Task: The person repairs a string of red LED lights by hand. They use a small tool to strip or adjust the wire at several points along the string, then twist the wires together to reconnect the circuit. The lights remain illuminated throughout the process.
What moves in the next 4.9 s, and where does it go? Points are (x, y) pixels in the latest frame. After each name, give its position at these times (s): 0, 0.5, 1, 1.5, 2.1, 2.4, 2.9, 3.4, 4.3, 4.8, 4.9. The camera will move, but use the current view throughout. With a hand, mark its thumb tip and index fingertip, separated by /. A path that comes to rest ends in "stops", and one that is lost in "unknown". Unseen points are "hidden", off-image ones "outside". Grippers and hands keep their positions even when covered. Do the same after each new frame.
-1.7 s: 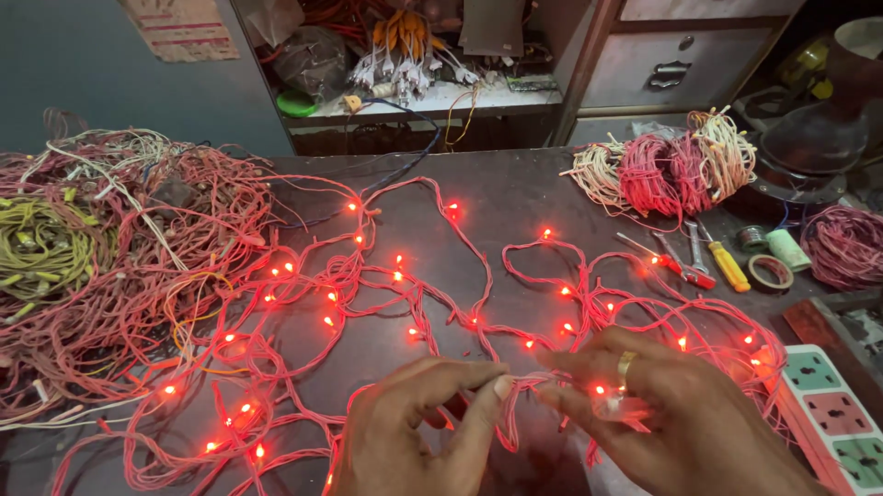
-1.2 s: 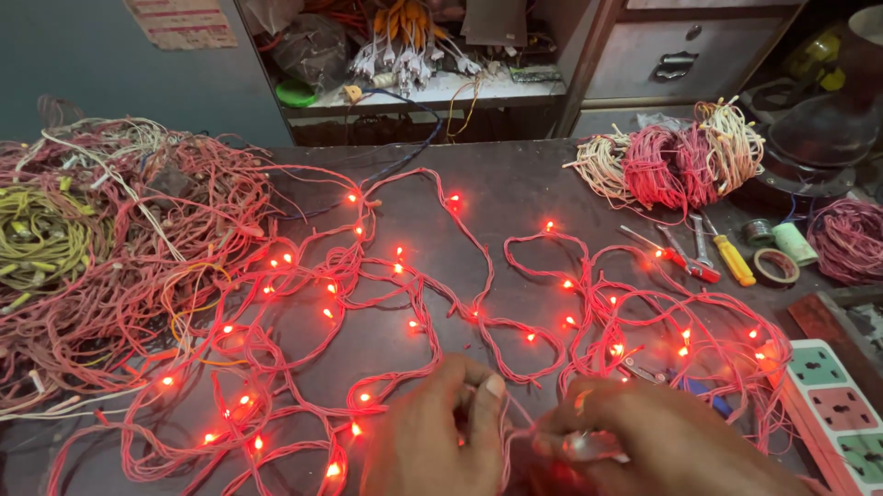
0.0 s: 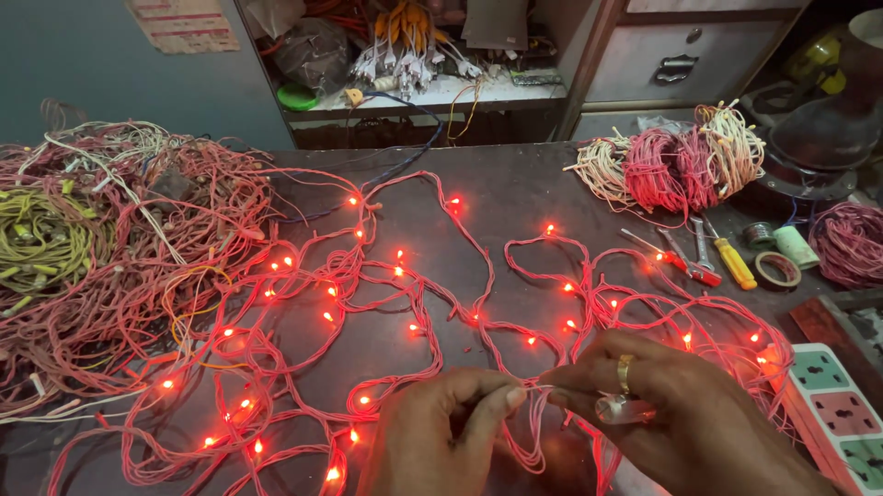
clear-handled tester screwdriver: (617, 409) (786, 339) (713, 354) (708, 355) (702, 355) (697, 353) (662, 352) (645, 353) stops
left hand: (510, 394)/(518, 384) (518, 384)/(535, 402) (541, 396)/(560, 398) (542, 394)/(559, 397) (546, 395)/(563, 399) (545, 393)/(559, 395) (534, 395)/(536, 407) (524, 393)/(529, 393) (534, 386)/(532, 389) stops
right hand: (582, 421)/(561, 391) (756, 303)/(746, 324) (862, 313)/(819, 332) (850, 308)/(810, 338) (849, 312)/(816, 341) (844, 310)/(815, 349) (778, 305)/(742, 329) (743, 302)/(722, 307) (746, 311)/(730, 321) stops

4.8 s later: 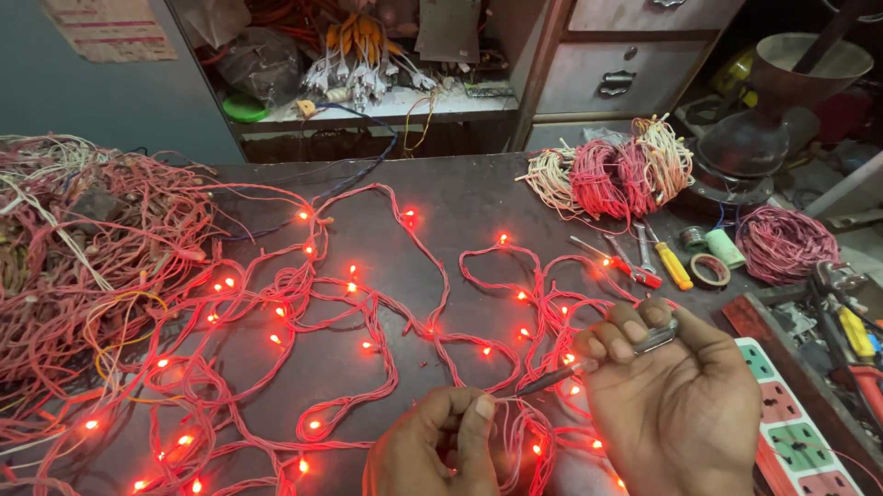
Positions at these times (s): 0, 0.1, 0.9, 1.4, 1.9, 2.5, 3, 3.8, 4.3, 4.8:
clear-handled tester screwdriver: (590, 362) (591, 361) (592, 361) (593, 361) (593, 361) (597, 355) (698, 335) (515, 463) (519, 443) (519, 442)
left hand: (491, 397)/(488, 403) (488, 401)/(487, 403) (488, 403)/(492, 405) (486, 407)/(490, 406) (486, 409)/(490, 403) (490, 406)/(494, 406) (463, 375)/(463, 371) (446, 454)/(427, 436) (461, 450)/(444, 440) (469, 486)/(448, 449)
right hand: (680, 306)/(662, 323) (681, 308)/(662, 323) (683, 305)/(662, 322) (685, 306)/(666, 324) (686, 304)/(665, 324) (686, 296)/(670, 314) (803, 279)/(761, 300) (493, 488)/(503, 473) (502, 468)/(512, 454) (489, 458)/(501, 439)

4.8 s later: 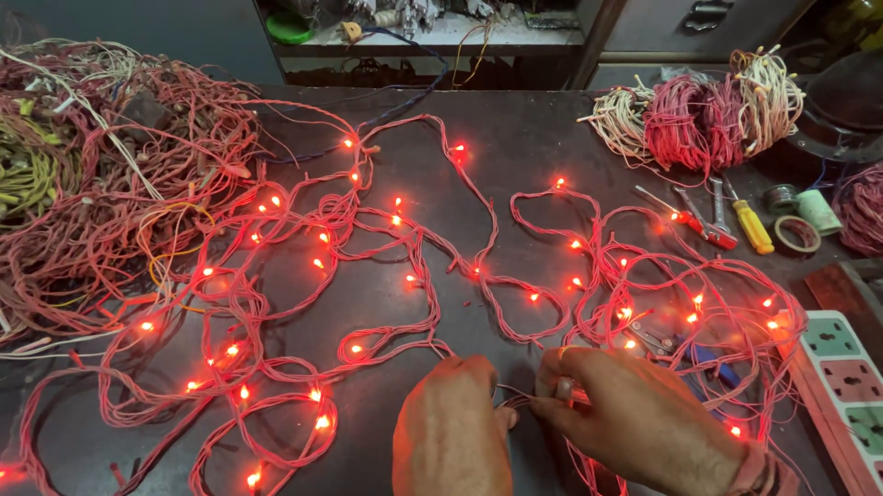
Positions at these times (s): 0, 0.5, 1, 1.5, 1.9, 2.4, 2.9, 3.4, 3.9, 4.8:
clear-handled tester screwdriver: (563, 390) (622, 336) (571, 351) (572, 345) (575, 345) (576, 344) (582, 342) (581, 343) (573, 345) (567, 347)
left hand: (506, 426)/(487, 389) (502, 418)/(490, 376) (499, 424)/(488, 366) (504, 416)/(497, 349) (492, 411)/(500, 373) (495, 411)/(505, 354) (509, 411)/(497, 372) (501, 420)/(497, 351) stops
right hand: (531, 401)/(543, 386) (749, 288)/(689, 326) (668, 324)/(622, 347) (669, 317)/(627, 343) (672, 315)/(631, 337) (676, 312)/(635, 338) (682, 316)/(640, 335) (680, 312)/(638, 338) (670, 316)/(628, 343) (659, 320)/(618, 345)

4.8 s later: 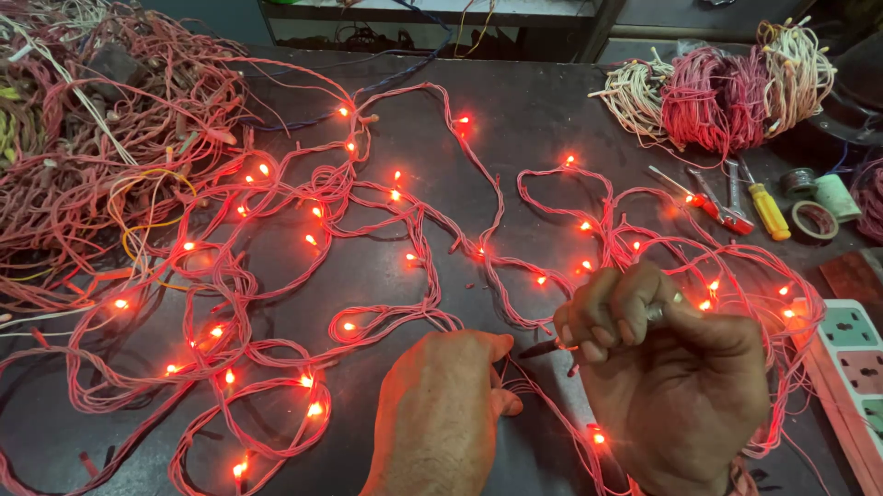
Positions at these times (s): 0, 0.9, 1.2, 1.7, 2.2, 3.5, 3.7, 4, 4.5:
left hand: (504, 403)/(507, 333) (495, 399)/(504, 334) (486, 396)/(502, 335) (492, 398)/(503, 336) (513, 381)/(492, 353) (497, 358)/(484, 347) stops
right hand: (689, 307)/(641, 334) (691, 307)/(643, 335) (688, 311)/(638, 336) (668, 307)/(621, 322) (676, 294)/(629, 300) (689, 293)/(634, 318) (689, 293)/(633, 309) (684, 297)/(636, 311) (675, 296)/(630, 306)

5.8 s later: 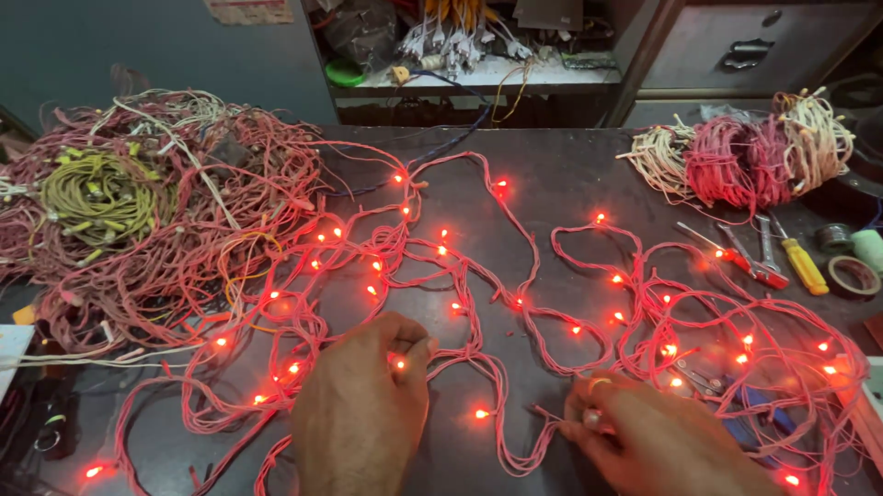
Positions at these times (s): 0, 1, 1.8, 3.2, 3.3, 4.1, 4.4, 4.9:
red LED string lights: (517, 303) (510, 303) (492, 312) (507, 305) (509, 303) (517, 302) (521, 319) (437, 350)
clear-handled tester screwdriver: (593, 417) (652, 382) (699, 406) (820, 354) (664, 424) (691, 427) (738, 389) (782, 339)
left hand: (434, 342)/(414, 332) (376, 344)/(367, 344) (330, 321)/(309, 320) (508, 465)/(520, 435) (538, 469)/(558, 445) (542, 397)/(550, 392) (531, 316)/(531, 311) (409, 365)/(408, 351)
right hand: (592, 443)/(588, 435) (612, 380)/(594, 346) (626, 393)/(610, 347) (739, 333)/(745, 288) (626, 412)/(607, 363) (644, 454)/(637, 458) (677, 406)/(684, 404) (722, 330)/(718, 324)

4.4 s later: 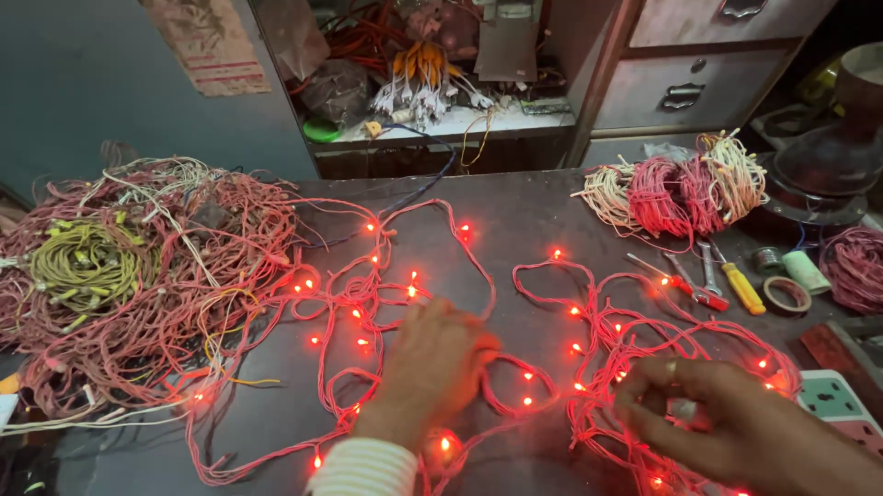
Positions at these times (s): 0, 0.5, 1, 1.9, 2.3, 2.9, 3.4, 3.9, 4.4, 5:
red LED string lights: (483, 355) (405, 391) (442, 394) (437, 400) (434, 394) stops
clear-handled tester screwdriver: (682, 409) (716, 359) (750, 333) (556, 456) (554, 455) (549, 455) (578, 446) (569, 408) (560, 408) (545, 402)
left hand: (491, 353)/(492, 348) (379, 407)/(378, 393) (502, 468)/(490, 460) (490, 471)/(467, 465) (481, 433)/(488, 418) (478, 435)/(475, 425) (480, 433)/(472, 422) (480, 431)/(473, 423) (490, 442)/(485, 431) (488, 437)/(485, 425)
right hand: (629, 430)/(637, 427) (663, 354)/(662, 348) (693, 311)/(700, 285) (549, 452)/(510, 416) (548, 456)/(512, 425) (525, 459)/(509, 436) (546, 457)/(562, 453) (643, 384)/(601, 405) (639, 378)/(601, 408) (617, 376)/(581, 402)

